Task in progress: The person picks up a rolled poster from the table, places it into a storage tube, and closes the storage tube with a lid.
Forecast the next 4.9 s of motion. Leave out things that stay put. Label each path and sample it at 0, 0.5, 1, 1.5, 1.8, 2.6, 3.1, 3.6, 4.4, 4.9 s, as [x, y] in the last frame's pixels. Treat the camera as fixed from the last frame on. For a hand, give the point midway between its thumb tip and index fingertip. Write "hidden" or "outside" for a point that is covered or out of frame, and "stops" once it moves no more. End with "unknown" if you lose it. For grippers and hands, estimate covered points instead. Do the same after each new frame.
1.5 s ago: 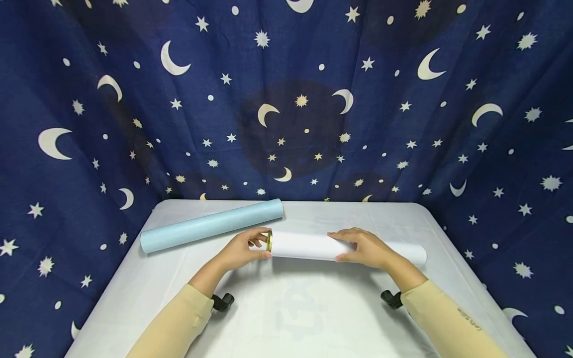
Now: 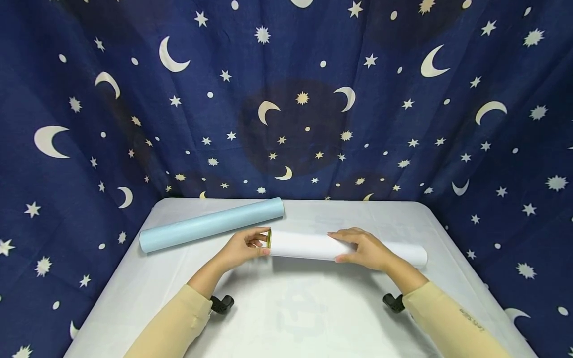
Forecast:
white storage tube: [347, 250] [348, 249] [349, 250] [349, 250] [350, 249] [349, 248] [349, 247] [349, 248] [351, 244] [358, 237]
gold tube lid: [269, 241] [270, 240] [270, 240] [270, 240] [271, 239] [271, 237] [271, 236] [270, 235] [271, 235] [278, 228]
right hand: [342, 249] [343, 249] [343, 249] [343, 250] [344, 249] [344, 248] [344, 247] [344, 247] [346, 244] [352, 237]

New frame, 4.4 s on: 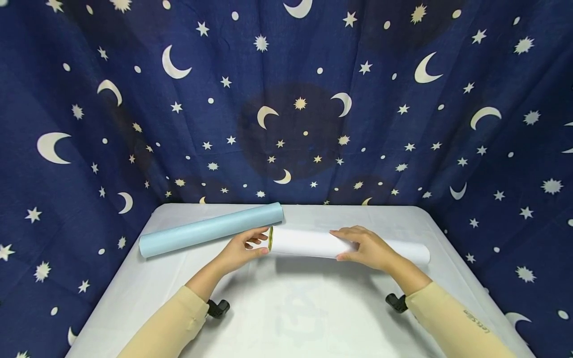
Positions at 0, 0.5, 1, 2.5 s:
white storage tube: [349, 248] [356, 241] [361, 236] [366, 226]
gold tube lid: [270, 239] [277, 232] [284, 226] [296, 219]
left hand: [277, 240] [269, 240] [257, 236] [225, 244]
right hand: [344, 247] [350, 241] [353, 234] [358, 224]

